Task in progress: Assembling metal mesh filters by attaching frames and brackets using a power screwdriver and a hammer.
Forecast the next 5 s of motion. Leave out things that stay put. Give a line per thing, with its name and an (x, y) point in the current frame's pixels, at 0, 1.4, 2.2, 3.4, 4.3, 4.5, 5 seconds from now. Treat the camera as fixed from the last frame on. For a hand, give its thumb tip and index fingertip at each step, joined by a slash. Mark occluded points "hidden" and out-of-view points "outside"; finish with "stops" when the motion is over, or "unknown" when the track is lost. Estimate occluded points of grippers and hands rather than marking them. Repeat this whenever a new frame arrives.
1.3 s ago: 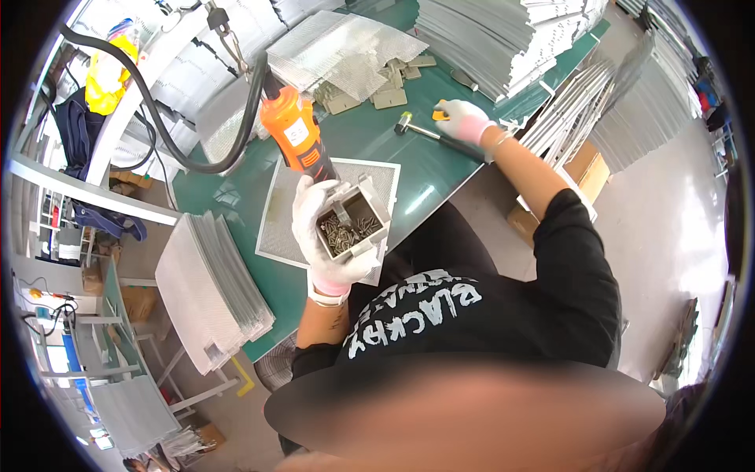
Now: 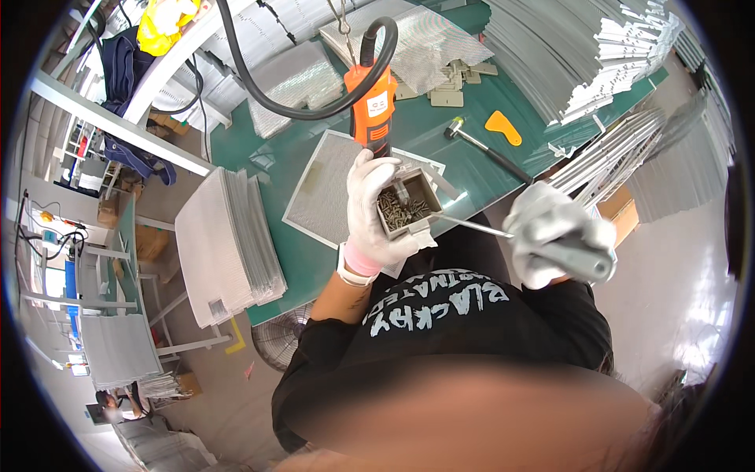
gray screw hopper box: (408, 204) (417, 210) (421, 223) (421, 217) (420, 216) (427, 225) (422, 223)
orange power screwdriver: (372, 109) (377, 112) (384, 119) (372, 115) (375, 116) (389, 122) (380, 121)
gray-handled manual screwdriver: (543, 248) (516, 203) (447, 128) (496, 279) (487, 245) (504, 162) (498, 238)
left hand: (437, 237)/(393, 164) (445, 243)/(404, 174) (450, 254)/(409, 183) (440, 238)/(405, 181) (446, 238)/(409, 181) (452, 251)/(415, 185) (448, 252)/(408, 184)
right hand: (533, 270)/(602, 231) (498, 201)/(530, 146) (438, 141)/(433, 83) (460, 290)/(476, 271) (451, 231)/(465, 243) (465, 172)/(490, 107) (456, 249)/(468, 223)

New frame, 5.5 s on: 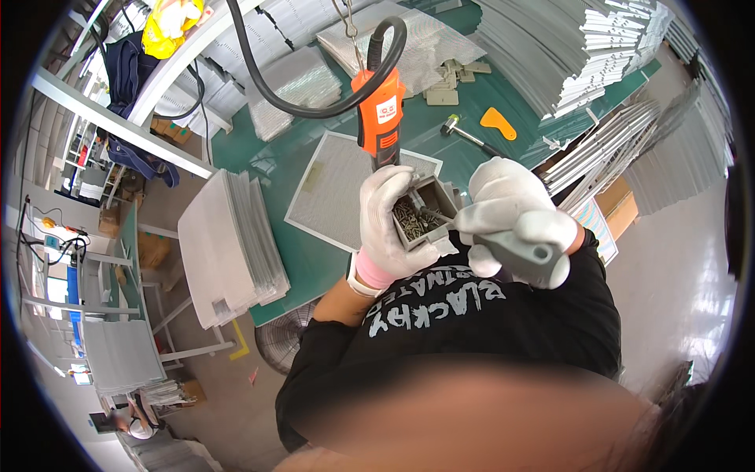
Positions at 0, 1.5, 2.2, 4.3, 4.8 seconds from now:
gray screw hopper box: (423, 214) (428, 220) (438, 229) (433, 192) (434, 194)
orange power screwdriver: (380, 114) (378, 121) (390, 126) (394, 75) (395, 76)
gray-handled manual screwdriver: (505, 245) (515, 283) (500, 196) (552, 192) (551, 201)
left hand: (450, 243)/(406, 173) (454, 250)/(412, 183) (451, 249)/(424, 186) (459, 228)/(419, 148) (459, 231)/(422, 150)
right hand: (493, 266)/(474, 229) (478, 298)/(494, 263) (455, 209)/(468, 158) (509, 217)/(569, 143) (513, 214)/(575, 165)

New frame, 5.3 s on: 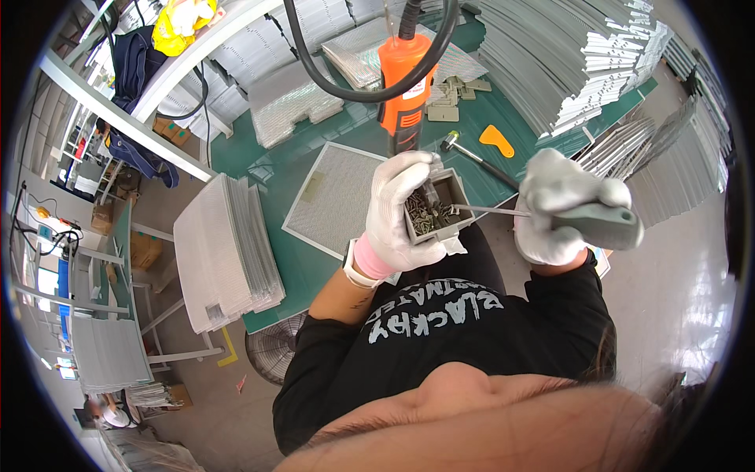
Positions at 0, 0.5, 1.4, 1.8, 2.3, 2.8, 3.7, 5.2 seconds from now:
gray screw hopper box: (436, 206) (440, 207) (437, 180) (435, 199) (435, 186) (434, 193) (439, 204) (431, 212)
orange power screwdriver: (406, 91) (415, 83) (411, 64) (409, 73) (410, 68) (409, 73) (413, 90) (410, 92)
gray-handled manual screwdriver: (564, 221) (547, 202) (558, 189) (552, 195) (554, 190) (526, 231) (526, 251) (482, 161)
left hand: (460, 243)/(427, 164) (457, 241)/(441, 187) (459, 213)/(430, 152) (460, 232)/(430, 173) (462, 218)/(433, 161) (465, 223)/(432, 166) (460, 233)/(435, 180) (452, 231)/(430, 176)
right hand: (560, 253)/(629, 190) (526, 221)/(580, 159) (555, 215)/(600, 142) (555, 215)/(574, 142) (551, 211)/(582, 143) (488, 248)/(542, 203) (486, 264)/(534, 229) (458, 177)/(467, 119)

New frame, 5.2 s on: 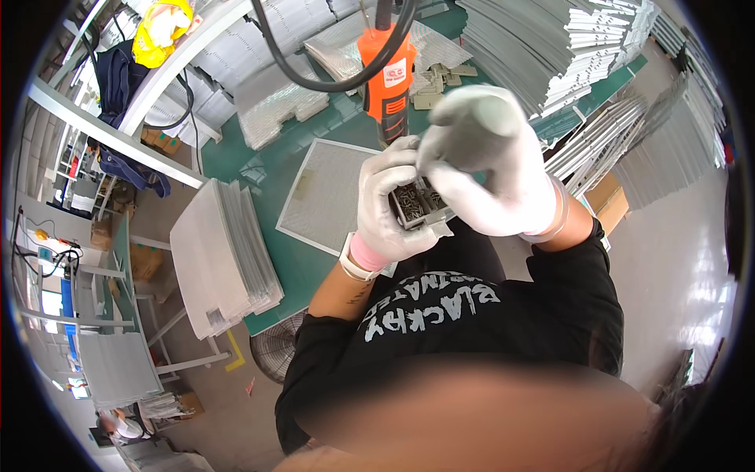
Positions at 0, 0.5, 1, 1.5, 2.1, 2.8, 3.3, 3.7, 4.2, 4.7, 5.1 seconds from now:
gray screw hopper box: (419, 202) (416, 205) (423, 212) (438, 245) (422, 208) (430, 224) (429, 203) (434, 215) (418, 198) (417, 199) (424, 204)
orange power screwdriver: (388, 81) (394, 96) (391, 102) (430, 115) (378, 103) (398, 97) (378, 83) (388, 93) (373, 99) (373, 97) (382, 99)
gray-handled manual screwdriver: (464, 145) (472, 241) (506, 174) (404, 187) (472, 229) (498, 268) (462, 175) (453, 169) (437, 155) (466, 133) (547, 223)
left hand: (442, 220)/(414, 165) (451, 222)/(422, 181) (447, 238)/(416, 190) (457, 261)/(441, 211) (450, 231)/(409, 191) (468, 261)/(424, 215) (448, 216)/(418, 192) (461, 213)/(426, 207) (444, 205)/(402, 157) (450, 237)/(384, 146) (454, 237)/(396, 148)
right hand: (441, 164)/(444, 103) (449, 244)/(425, 231) (468, 209)/(486, 139) (412, 225)/(395, 161) (467, 224)/(473, 207) (461, 269)/(483, 252) (444, 206)/(433, 136) (448, 216)/(453, 207) (435, 210)/(428, 199) (457, 161)/(449, 145) (540, 290)/(510, 215)

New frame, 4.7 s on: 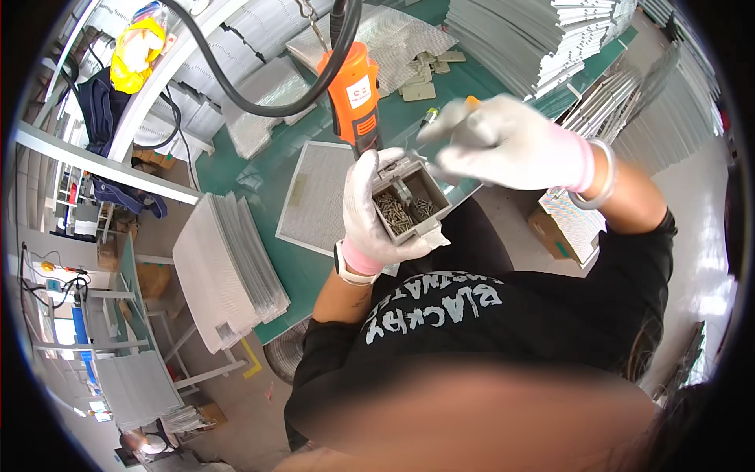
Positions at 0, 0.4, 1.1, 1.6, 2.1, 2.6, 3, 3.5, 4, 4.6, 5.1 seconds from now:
gray screw hopper box: (409, 201) (417, 205) (416, 206) (418, 210) (422, 214) (458, 238) (421, 230) (427, 223) (419, 222) (423, 226) (406, 195)
orange power screwdriver: (353, 98) (362, 100) (358, 101) (361, 102) (367, 104) (425, 130) (373, 124) (375, 120) (367, 122) (372, 125) (358, 70)
gray-handled manual screwdriver: (454, 127) (547, 223) (541, 242) (525, 265) (533, 252) (562, 142) (535, 268) (501, 176) (510, 259) (506, 136) (541, 168)
left hand: (448, 236)/(369, 150) (452, 235)/(381, 151) (446, 239)/(382, 152) (450, 247)/(385, 159) (458, 249)/(391, 165) (478, 277)/(448, 193) (453, 269)/(385, 182) (451, 253)/(397, 171) (455, 246)/(388, 176) (450, 255)/(399, 182) (439, 233)/(403, 164)
right hand: (446, 159)/(439, 140) (541, 297)/(507, 215) (510, 297)/(502, 227) (488, 305)/(476, 247) (477, 253)/(476, 243) (477, 132)/(489, 153) (500, 302)/(488, 257) (441, 193)/(467, 205) (462, 280)/(463, 252) (478, 122)/(486, 161) (533, 161)/(505, 177)

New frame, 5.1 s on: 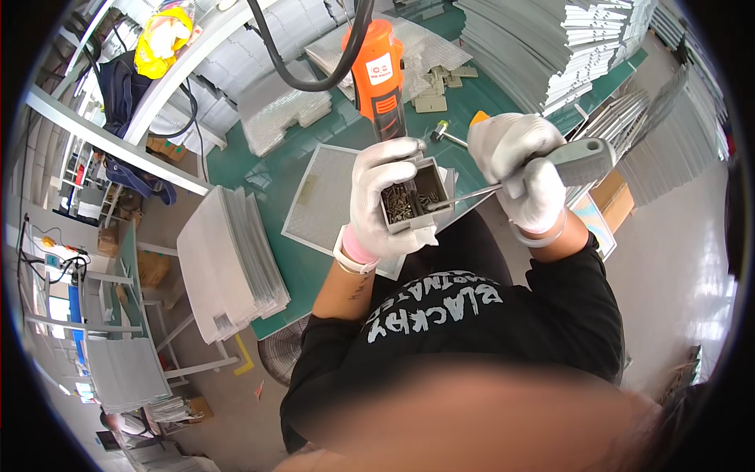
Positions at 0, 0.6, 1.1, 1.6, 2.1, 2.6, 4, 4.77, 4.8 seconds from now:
gray screw hopper box: (414, 196) (370, 173) (351, 163) (357, 161) (386, 151) (392, 152) (412, 158) (422, 167) (423, 169)
orange power screwdriver: (377, 77) (348, 48) (330, 39) (334, 35) (351, 29) (353, 13) (366, 36) (373, 51) (374, 51)
gray-handled manual screwdriver: (540, 173) (467, 114) (464, 135) (460, 157) (456, 179) stops
gray square hopper lid: hidden (422, 184) (399, 177) (460, 161) (439, 105) (400, 123) (421, 143) (429, 154) (430, 155)
left hand: (442, 235)/(413, 166) (386, 210)/(363, 156) (350, 202)/(335, 146) (363, 197)/(346, 146) (403, 184)/(378, 131) (420, 175)/(342, 83) (388, 145)/(366, 96) (388, 161)/(379, 117) (390, 162)/(381, 117)
right hand: (532, 164)/(507, 182) (451, 118)/(454, 105) (421, 191)/(431, 117) (448, 213)/(472, 112) (451, 147)/outside (437, 137)/(355, 50) (456, 171)/(417, 106) (464, 177)/(422, 117) (466, 179)/(423, 118)

